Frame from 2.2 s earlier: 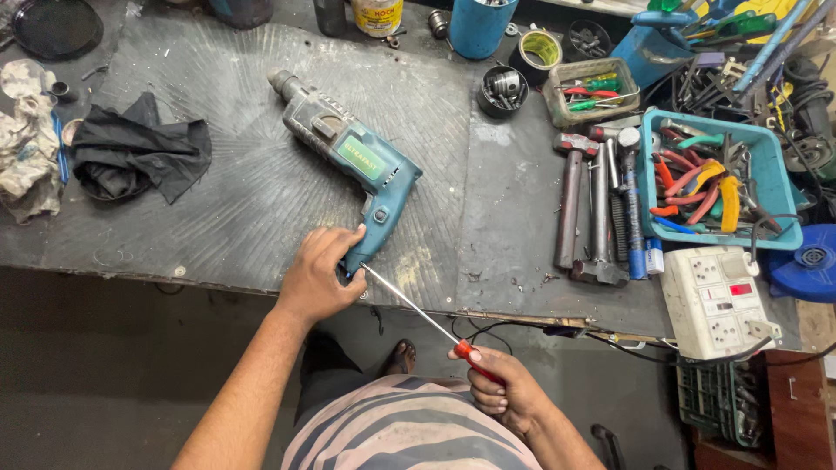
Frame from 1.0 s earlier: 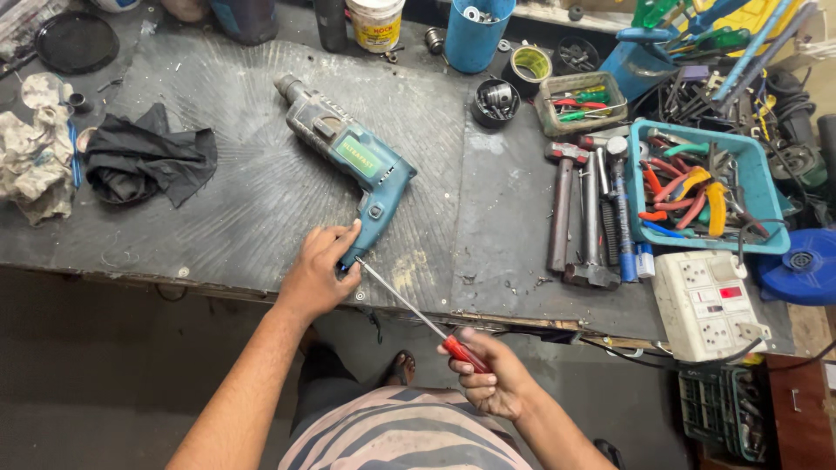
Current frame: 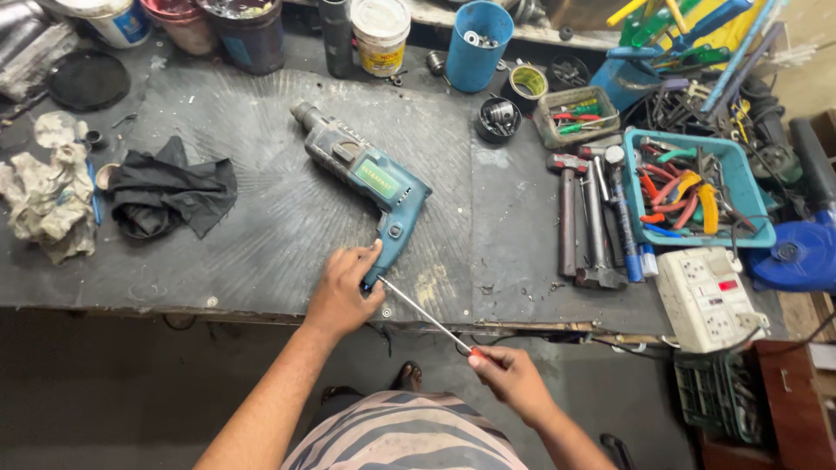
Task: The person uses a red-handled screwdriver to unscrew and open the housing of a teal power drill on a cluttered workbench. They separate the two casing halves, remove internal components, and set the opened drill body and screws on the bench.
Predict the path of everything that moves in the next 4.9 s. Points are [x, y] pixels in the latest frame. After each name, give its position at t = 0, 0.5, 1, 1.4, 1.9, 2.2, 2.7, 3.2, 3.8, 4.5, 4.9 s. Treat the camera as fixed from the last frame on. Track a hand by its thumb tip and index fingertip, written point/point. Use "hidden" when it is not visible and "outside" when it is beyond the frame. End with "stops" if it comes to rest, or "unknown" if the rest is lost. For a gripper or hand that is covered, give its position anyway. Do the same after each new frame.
left hand: [379, 284]/[378, 241] [386, 289]/[386, 246] [377, 289]/[377, 244] [372, 290]/[373, 248] [368, 291]/[370, 248] [368, 289]/[369, 247] [366, 292]/[368, 248] [367, 288]/[368, 245] [363, 296]/[357, 255] [408, 305]/[418, 318] [405, 308]/[417, 310]
right hand: [478, 354]/[470, 350] [478, 372]/[485, 347] [471, 364]/[478, 341] [474, 355]/[460, 363] [471, 360]/[474, 338] [459, 364]/[450, 362] [470, 360]/[458, 365] [469, 366]/[475, 338] [476, 362]/[474, 357] [478, 372]/[470, 360] [469, 377]/[469, 359]

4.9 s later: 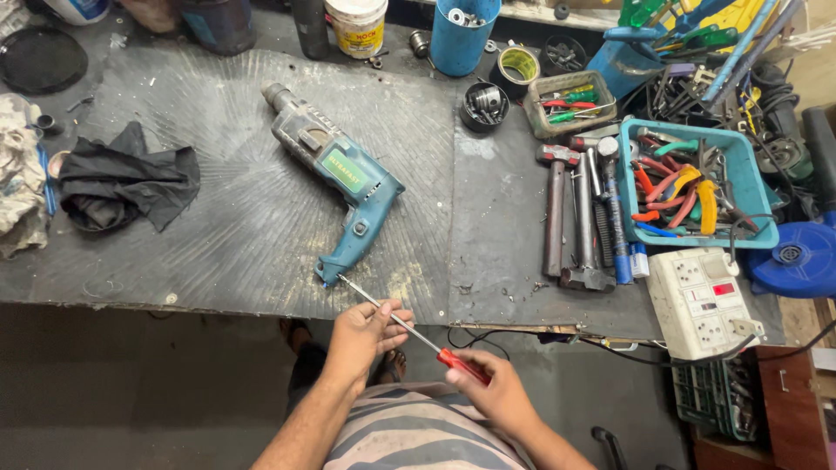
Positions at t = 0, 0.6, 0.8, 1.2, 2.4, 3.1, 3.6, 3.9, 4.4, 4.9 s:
teal power drill: [341, 171] [341, 171] [341, 171] [341, 171] [346, 173] [354, 181] [360, 180] [364, 180] [373, 197] [364, 197]
red-handled screwdriver: [421, 337] [412, 337] [418, 345] [411, 340] [420, 356] [458, 334] [340, 296] [328, 285] [481, 258] [521, 303]
left hand: [386, 303]/[400, 305] [382, 302]/[387, 293] [379, 302]/[379, 285] [381, 302]/[381, 302] [337, 297]/[347, 275] [350, 297]/[356, 286] [259, 254]/[266, 246] [227, 240]/[239, 231] [233, 233]/[239, 220] [457, 284]/[468, 273]
right hand: [450, 376]/[451, 356] [438, 380]/[434, 367] [456, 360]/[432, 383] [433, 385]/[436, 360] [432, 363]/[433, 368] [460, 356]/[473, 363] [372, 304]/[342, 269] [352, 291]/[336, 267] [465, 240]/[473, 217] [510, 314]/[521, 294]

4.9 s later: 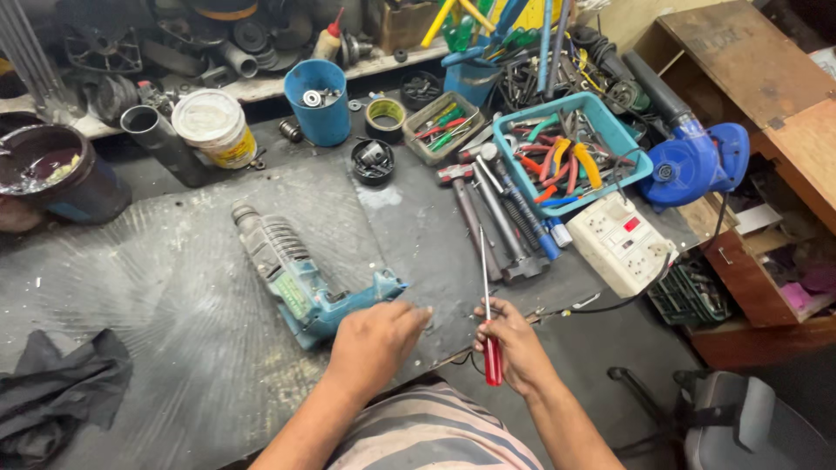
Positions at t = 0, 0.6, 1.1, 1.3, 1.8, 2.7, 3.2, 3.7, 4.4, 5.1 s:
teal power drill: [300, 291] [296, 282] [272, 346] [272, 347] [275, 351] [274, 358] stops
red-handled screwdriver: [487, 308] [489, 306] [463, 345] [455, 350] [452, 344] [458, 350] [470, 364] [475, 365] [491, 371] [463, 351]
left hand: [421, 327]/[426, 312] [375, 316]/[373, 263] [373, 333]/[344, 285] [377, 329]/[347, 288] [387, 301]/[345, 252] [384, 307]/[346, 289] [385, 309]/[342, 293] [378, 315]/[346, 303] [386, 326]/[352, 319] [379, 317]/[347, 306]
right hand: [482, 323]/[483, 299] [510, 347]/[494, 322] [497, 385]/[486, 363] [488, 379]/[475, 364] [486, 371]/[472, 358] [503, 376]/[485, 359] [520, 371]/[488, 380] [523, 369]/[497, 386] [544, 363]/[526, 392] [512, 387]/[493, 349]

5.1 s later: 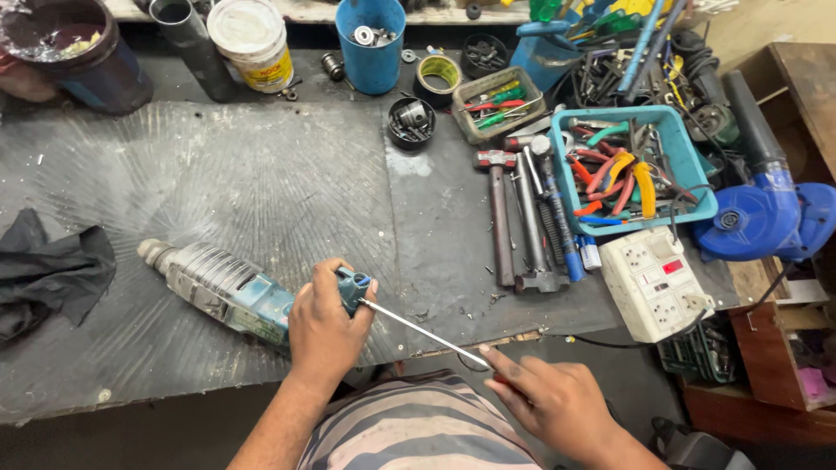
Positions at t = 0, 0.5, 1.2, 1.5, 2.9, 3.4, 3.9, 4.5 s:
red-handled screwdriver: [451, 346] [458, 335] [462, 336] [464, 340] [475, 355] [468, 337] [474, 326] [472, 322]
left hand: [374, 288]/[344, 269] [378, 271]/[349, 247] [381, 276]/[352, 253] [385, 311]/[392, 251] [379, 299]/[397, 265] [386, 286]/[367, 273] [390, 284]/[379, 279] [389, 291]/[404, 256]
right hand: [491, 398]/[482, 353] [498, 368]/[492, 341] [500, 359]/[507, 353] [497, 360]/[506, 352] [477, 334]/[478, 370] [474, 345]/[486, 348] [475, 338]/[494, 336] [454, 331]/[481, 313]

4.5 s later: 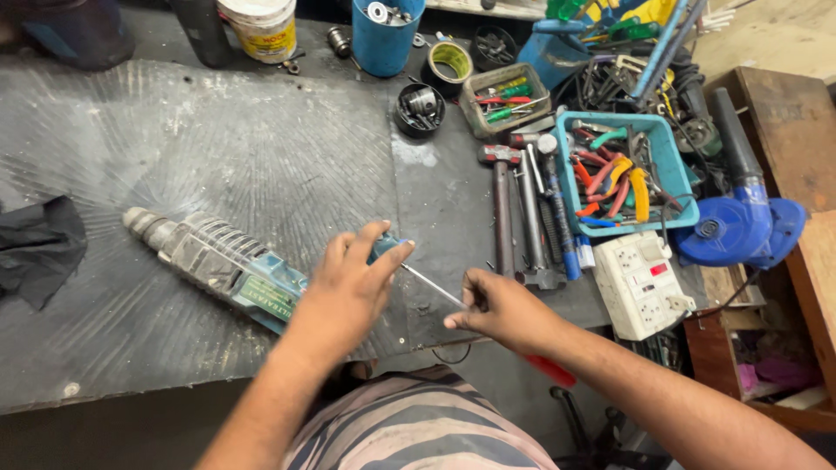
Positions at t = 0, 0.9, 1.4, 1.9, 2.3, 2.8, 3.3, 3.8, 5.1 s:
teal power drill: [261, 283] [263, 276] [282, 255] [282, 255] [282, 255] [282, 255] [282, 255] [282, 255] [294, 304]
red-handled screwdriver: [481, 317] [469, 292] [424, 266] stops
left hand: [389, 283]/[408, 247] [423, 264]/[419, 256] [305, 363]/[308, 355] [277, 388]/[278, 388] [319, 280]/[341, 278] [334, 273]/[335, 262] [391, 195]/[393, 198] [316, 239]/[322, 219] [321, 385]/[342, 304]
right hand: [449, 325]/[476, 308] [448, 294]/[461, 289] [471, 273]/[477, 257] [480, 284]/[478, 284] [484, 290]/[480, 275] [486, 301]/[487, 286] [487, 307]/[487, 297] [448, 265]/[453, 262] [352, 372]/[351, 321]

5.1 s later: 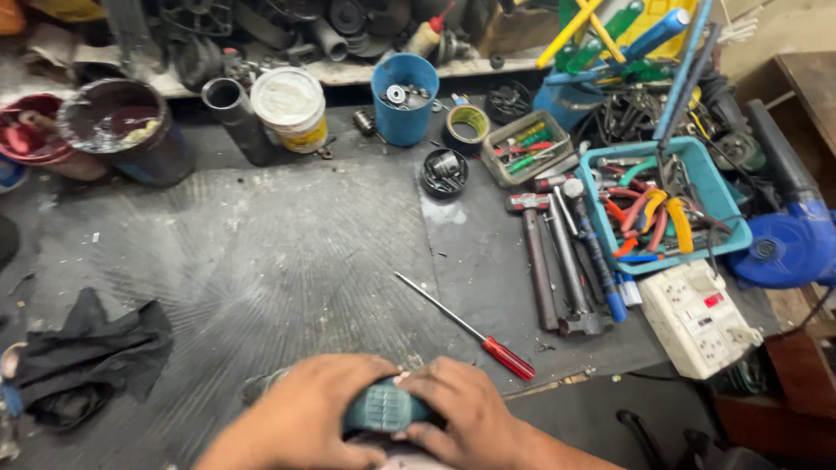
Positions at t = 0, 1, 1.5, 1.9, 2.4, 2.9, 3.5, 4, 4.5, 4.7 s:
teal power drill: [353, 407] [374, 368] [383, 362] [374, 359] [374, 376] [380, 376] [386, 366] [368, 336] [365, 330] [358, 327]
teal drill handle cover: [398, 407] [510, 272] stops
yellow-handled needle-nose pliers: [669, 205] [669, 205] [669, 205] [669, 205] [669, 205] [669, 205] [669, 205] [669, 205] [652, 201] [664, 197]
left hand: [382, 454]/[393, 370] [386, 406]/[378, 348] [386, 404]/[375, 344] [391, 413]/[379, 351] [387, 424]/[384, 363] [388, 431]/[392, 368] [385, 423]/[389, 358] [363, 384]/[362, 315] [329, 358]/[327, 318] [343, 338]/[340, 309]
right hand: [409, 434]/[402, 386] [506, 395]/[524, 373] unknown

